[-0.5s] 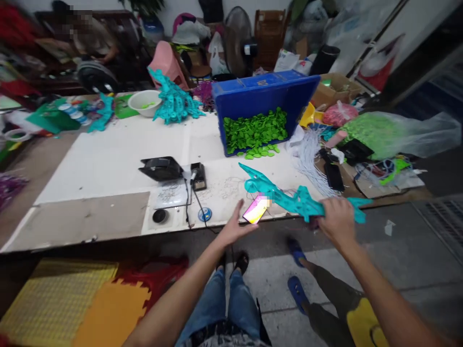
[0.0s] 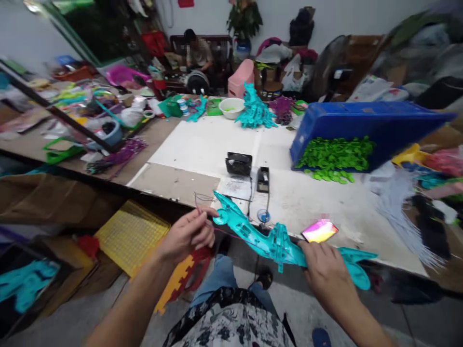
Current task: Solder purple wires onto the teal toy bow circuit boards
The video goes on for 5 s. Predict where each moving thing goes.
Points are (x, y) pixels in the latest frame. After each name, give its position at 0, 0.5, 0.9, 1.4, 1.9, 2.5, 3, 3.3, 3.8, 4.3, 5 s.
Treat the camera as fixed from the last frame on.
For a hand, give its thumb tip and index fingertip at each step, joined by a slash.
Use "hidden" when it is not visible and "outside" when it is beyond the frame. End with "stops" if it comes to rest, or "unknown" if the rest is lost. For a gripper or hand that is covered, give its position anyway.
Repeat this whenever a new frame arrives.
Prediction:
teal plastic toy bow with attached wires: (279, 247) (171, 218) (180, 189) (168, 136) (176, 185) (179, 187) (171, 186) stops
purple wire lead with black connector: hidden hidden hidden hidden hidden (109, 167) (109, 167) (109, 167) (104, 167) (91, 149) (85, 136)
left hand: (208, 215)/(216, 219) (146, 148)/(151, 152) (122, 121)/(127, 124) unknown
right hand: (308, 257)/(298, 244) (191, 212)/(189, 209) (192, 192)/(192, 185) (182, 141)/(181, 135) (192, 179)/(185, 179) (195, 181)/(187, 177) (178, 177)/(176, 174) (167, 172)/(165, 172) (131, 167)/(130, 166) unknown

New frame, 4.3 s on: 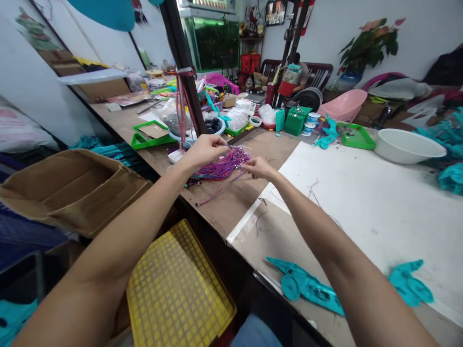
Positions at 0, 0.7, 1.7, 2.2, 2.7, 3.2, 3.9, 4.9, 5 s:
teal plastic toy bow with attached wires: (337, 301) (337, 301) (337, 301) (337, 301) (358, 275) (373, 272) (360, 262) stops
purple wire lead with black connector: (236, 158) (242, 129) outside outside (369, 312) outside outside outside outside
left hand: (230, 151)/(229, 151) (233, 108)/(237, 110) outside/(372, 332) outside (349, 308)/(330, 301) (390, 333)/(369, 328) outside outside outside

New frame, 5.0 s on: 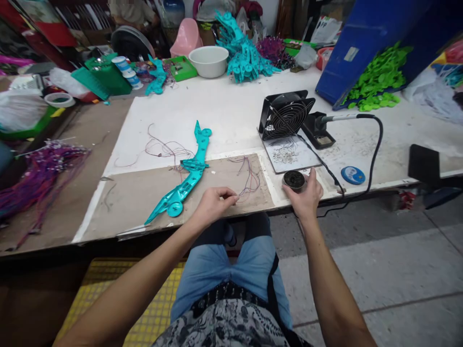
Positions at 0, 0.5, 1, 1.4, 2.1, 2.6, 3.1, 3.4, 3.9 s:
purple wire lead with black connector: (249, 180) (254, 177) (252, 177) (247, 175) (217, 189) (207, 192) (209, 181) (209, 179) (199, 191)
small round tin of dark flux: (294, 180) (263, 198) (293, 186) (296, 183) stops
soldering iron with white handle: (340, 118) (340, 118) (340, 118) (340, 118) (289, 160) (238, 201) (226, 198) (226, 197) (238, 192)
left hand: (239, 197)/(238, 202) (249, 197)/(248, 201) (242, 188)/(238, 193) (230, 181)/(224, 185) (188, 193)/(189, 199) (171, 192)/(176, 195) stops
right hand: (284, 185)/(313, 168) (264, 206)/(266, 182) (283, 193)/(298, 176) (335, 132)/(342, 130) unknown

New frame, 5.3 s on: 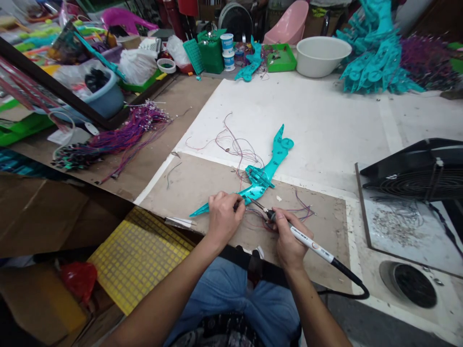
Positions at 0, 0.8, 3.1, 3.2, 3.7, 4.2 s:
purple wire lead with black connector: (287, 211) (288, 212) (268, 209) stops
soldering iron with white handle: (302, 237) (301, 236) outside stops
left hand: (242, 201)/(243, 204) (242, 201)/(243, 205) (249, 167)/(246, 170) (247, 163)/(243, 167) (240, 141)/(241, 144) (202, 133)/(199, 137)

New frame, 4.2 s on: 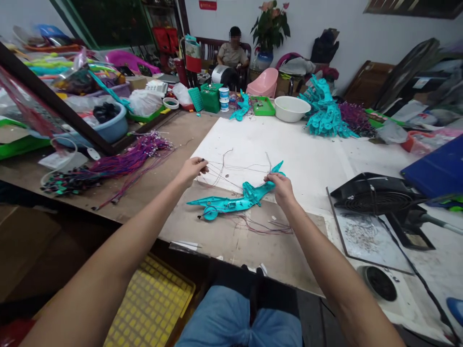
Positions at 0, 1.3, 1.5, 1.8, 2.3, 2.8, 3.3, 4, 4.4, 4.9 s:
left hand: (209, 162)/(207, 166) (251, 167)/(252, 168) (250, 166)/(252, 170) (249, 166)/(251, 170) (252, 166)/(253, 171) (250, 165)/(253, 167) (250, 161)/(251, 164) (223, 144)/(222, 140) (243, 190)/(241, 188) (212, 167)/(210, 171)
right hand: (267, 175)/(265, 178) (252, 167)/(251, 170) (252, 167)/(251, 169) (254, 167)/(252, 168) (257, 163)/(256, 167) (255, 165)/(255, 167) (252, 166)/(253, 165) (267, 172)/(270, 174) (263, 174)/(265, 175) (257, 185)/(255, 184)

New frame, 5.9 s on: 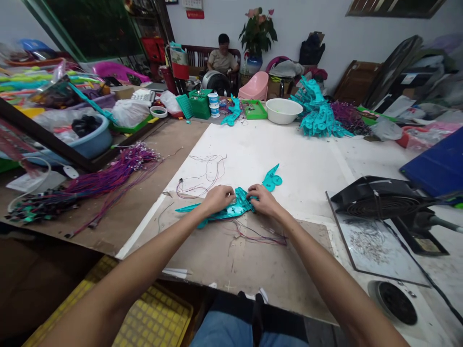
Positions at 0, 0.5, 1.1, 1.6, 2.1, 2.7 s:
left hand: (233, 196)/(233, 197) (237, 197)/(239, 199) (234, 199)/(234, 201) (234, 195)/(232, 197) (237, 204)/(236, 202) (204, 195)/(196, 175)
right hand: (251, 199)/(245, 199) (245, 203)/(244, 197) (243, 208)/(244, 195) stops

